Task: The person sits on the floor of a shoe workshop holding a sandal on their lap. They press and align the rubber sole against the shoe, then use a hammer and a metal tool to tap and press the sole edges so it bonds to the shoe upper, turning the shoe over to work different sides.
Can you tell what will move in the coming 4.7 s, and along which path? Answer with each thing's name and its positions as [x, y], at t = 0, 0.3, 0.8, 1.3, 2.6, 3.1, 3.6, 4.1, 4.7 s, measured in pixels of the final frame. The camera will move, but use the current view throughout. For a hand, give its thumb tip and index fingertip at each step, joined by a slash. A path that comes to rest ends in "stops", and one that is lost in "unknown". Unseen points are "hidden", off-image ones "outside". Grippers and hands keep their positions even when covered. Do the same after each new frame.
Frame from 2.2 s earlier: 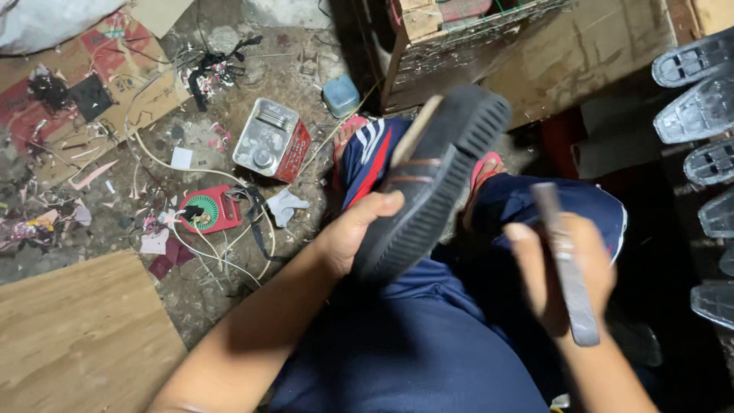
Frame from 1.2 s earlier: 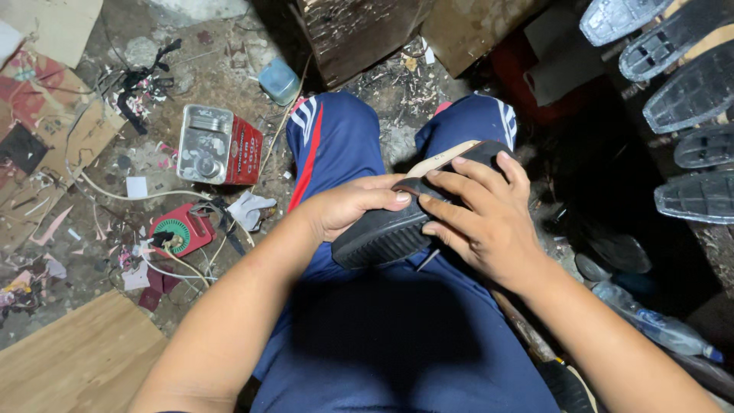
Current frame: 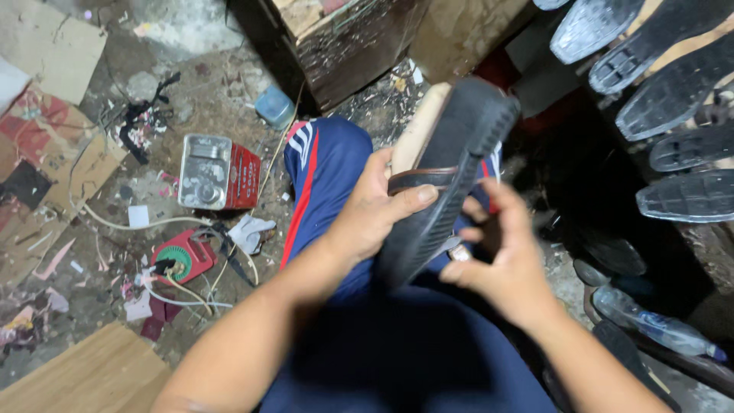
black shoe with brown strap on a wooden last: [442, 178] [394, 199] [363, 213] [373, 210] [376, 194] [374, 191] [378, 188] [405, 148] [410, 153]
cobbler's hammer with wooden handle: [462, 252] [462, 252] [541, 258] [447, 271] [443, 170] [452, 176] [422, 119] [482, 185] [440, 162]
left hand: [428, 193]/[415, 152] [380, 129]/[367, 94] [328, 153]/[326, 138] [348, 150]/[346, 132] [379, 123]/[349, 118] [376, 123]/[347, 115] [368, 123]/[347, 119] [349, 162]/[342, 128] [360, 153]/[341, 136]
right hand: [441, 267]/[491, 175] [425, 298]/[445, 194] [525, 262]/[528, 216] [410, 272]/[414, 253] [406, 197]/[426, 195] [413, 188]/[430, 187] [386, 163]/[400, 156] [467, 214]/[471, 189] [439, 211]/[446, 182]

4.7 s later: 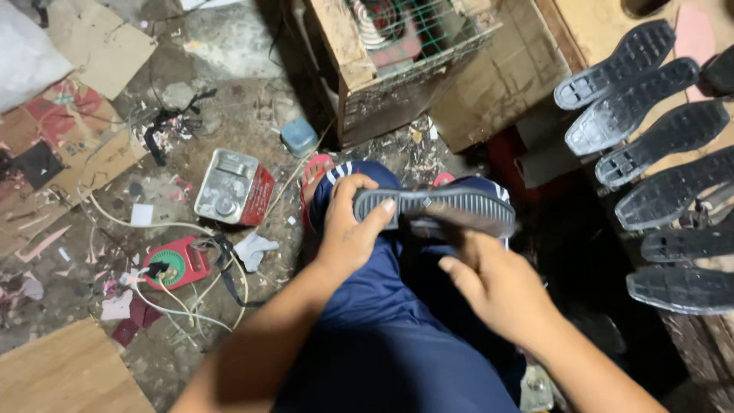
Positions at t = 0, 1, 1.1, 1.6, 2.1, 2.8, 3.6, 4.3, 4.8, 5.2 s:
cobbler's hammer with wooden handle: [461, 227] [535, 265] [481, 252] [622, 347] [533, 252] [533, 275] [502, 241] [533, 243] [500, 219] [463, 220]
left hand: [389, 205]/[373, 187] [391, 194]/[376, 173] [401, 194]/[390, 169] [417, 224]/[441, 184] [427, 214]/[448, 183] [428, 212]/[446, 181] [423, 204]/[434, 146] [389, 187]/[379, 175] [394, 188]/[381, 175] [405, 216]/[399, 180]
right hand: [453, 271]/[462, 245] [490, 297]/[504, 281] [479, 294]/[496, 282] [515, 293]/[516, 285] [525, 294]/[538, 288] [533, 316]/[545, 311] [508, 304]/[520, 292] [489, 274]/[514, 274] [483, 282]/[499, 262] [469, 278]/[476, 262]

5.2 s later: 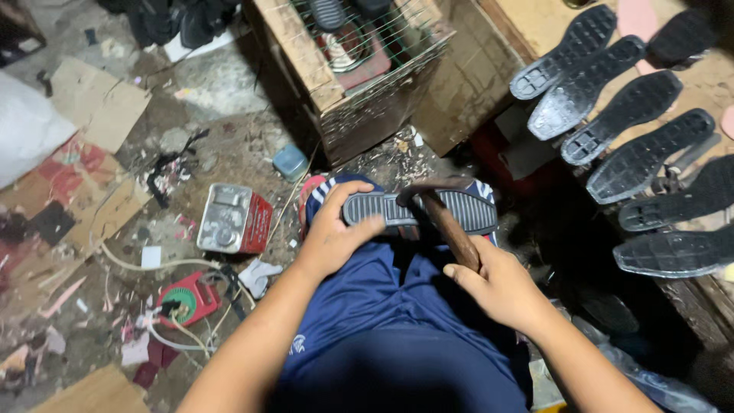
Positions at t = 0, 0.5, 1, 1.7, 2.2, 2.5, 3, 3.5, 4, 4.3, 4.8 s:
black shoe with brown strap on a wooden last: [415, 213] [422, 214] [415, 233] [412, 236] [418, 237] stops
cobbler's hammer with wooden handle: [442, 218] [418, 219] [476, 250] [465, 258] [470, 272] [439, 249] [434, 260] [432, 269] [406, 264] stops
metal pincers with grey handles: [679, 168] [679, 168] [679, 168] [679, 168] [679, 168] [679, 168] [679, 168] [679, 168] [679, 168] [686, 166] outside
left hand: [380, 221]/[371, 188] [382, 239]/[367, 194] [375, 267]/[361, 215] [451, 268]/[453, 232] [453, 276]/[454, 256] [414, 233]/[414, 215] [438, 289]/[445, 245] [447, 295]/[454, 260] [416, 277]/[426, 253] [418, 281]/[426, 258] [418, 284]/[428, 263]
right hand: [454, 273]/[460, 257] [435, 277]/[451, 276] [459, 302]/[465, 300] [445, 299]/[450, 293] [438, 307]/[443, 296] [460, 311]/[464, 285] [448, 324]/[436, 310] [424, 332]/[413, 308] [644, 185]/[680, 190] [657, 174]/[666, 174] outside

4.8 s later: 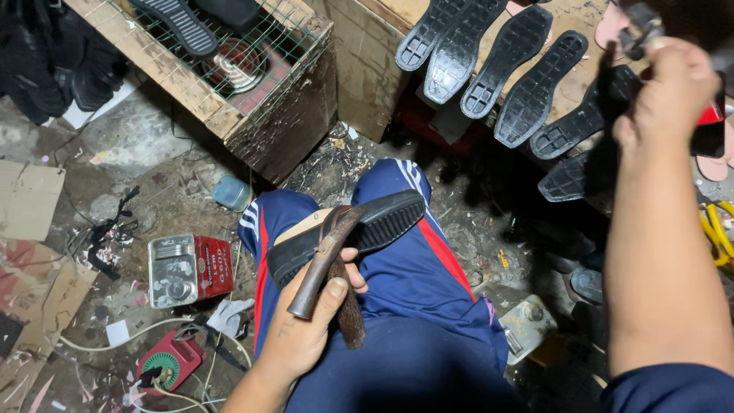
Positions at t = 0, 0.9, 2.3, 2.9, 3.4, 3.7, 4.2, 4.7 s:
black shoe with brown strap on a wooden last: [346, 236] [346, 236] [346, 236] [346, 236] [346, 236] [346, 236] [342, 226] [342, 205]
cobbler's hammer with wooden handle: [330, 266] [316, 245] [333, 254] [337, 255] [262, 266] [259, 271] [420, 166] [395, 180]
metal pincers with grey handles: [640, 40] [410, 273] [432, 265] [414, 260] [575, 78] [571, 96] stops
left hand: [342, 281]/[354, 256] [334, 263]/[321, 217] [331, 276]/[329, 236] [334, 280]/[337, 240] [250, 248]/[262, 225] [232, 250]/[254, 243] [331, 269]/[301, 213] [325, 243]/[309, 202]
right hand: [663, 14]/[659, 16] [406, 298]/[401, 282] [406, 294]/[409, 264] [427, 291]/[428, 263] [541, 103]/[558, 77] [479, 157]/[489, 140] [432, 230]/[435, 221] [418, 245]/[423, 234]

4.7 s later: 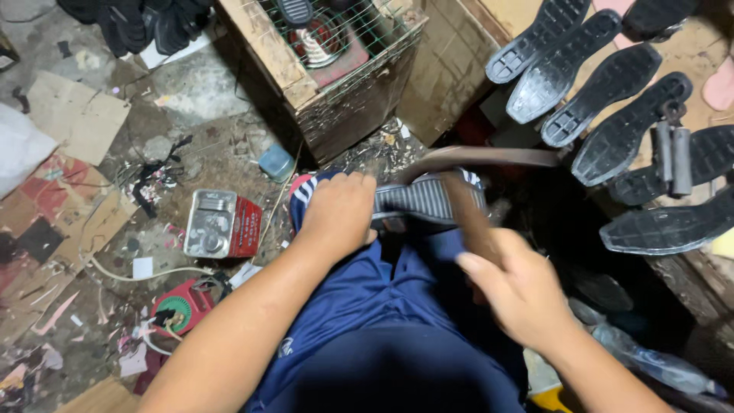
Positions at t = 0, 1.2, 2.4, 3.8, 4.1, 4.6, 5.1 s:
black shoe with brown strap on a wooden last: [396, 203] [398, 207] [397, 204] [339, 233] [341, 268] [341, 258] [337, 249]
cobbler's hammer with wooden handle: [462, 193] [601, 213] [510, 247] [510, 169] [478, 275] [427, 249] [409, 237]
left hand: [371, 236]/[366, 193] [365, 240]/[364, 198] [357, 230]/[345, 188] [360, 214]/[367, 182] [328, 210]/[345, 219] [332, 207]/[345, 212] [337, 205]/[344, 198]
right hand: [473, 264]/[476, 254] [558, 283]/[553, 286] [447, 262]/[459, 252] [433, 237]/[435, 194] [441, 284]/[443, 274] [404, 266]/[409, 267] [377, 270]/[393, 265]

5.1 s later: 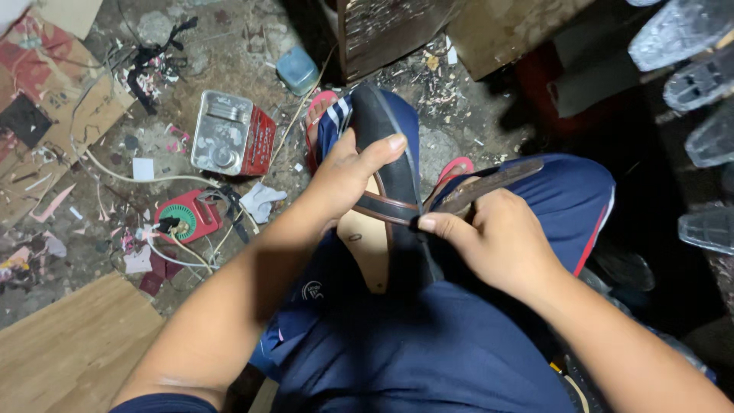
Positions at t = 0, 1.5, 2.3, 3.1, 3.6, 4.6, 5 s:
black shoe with brown strap on a wooden last: [387, 195] [392, 201] [389, 190] [389, 188] [385, 180] [393, 204] [419, 201]
cobbler's hammer with wooden handle: [477, 195] [494, 206] [487, 202] [488, 187] [475, 103] [499, 182] [576, 221]
left hand: [396, 141]/[399, 132] [421, 112]/[418, 112] [399, 94]/[404, 102] [362, 61]/[395, 87] [365, 57]/[395, 83] [364, 90]/[385, 109] [476, 192]/[426, 115]
right hand: [432, 227]/[448, 224] [454, 229]/[463, 225] [438, 201]/[455, 192] [447, 194]/[462, 187] [434, 116]/[454, 111] [439, 199]/[459, 186] [513, 237]/[530, 231]

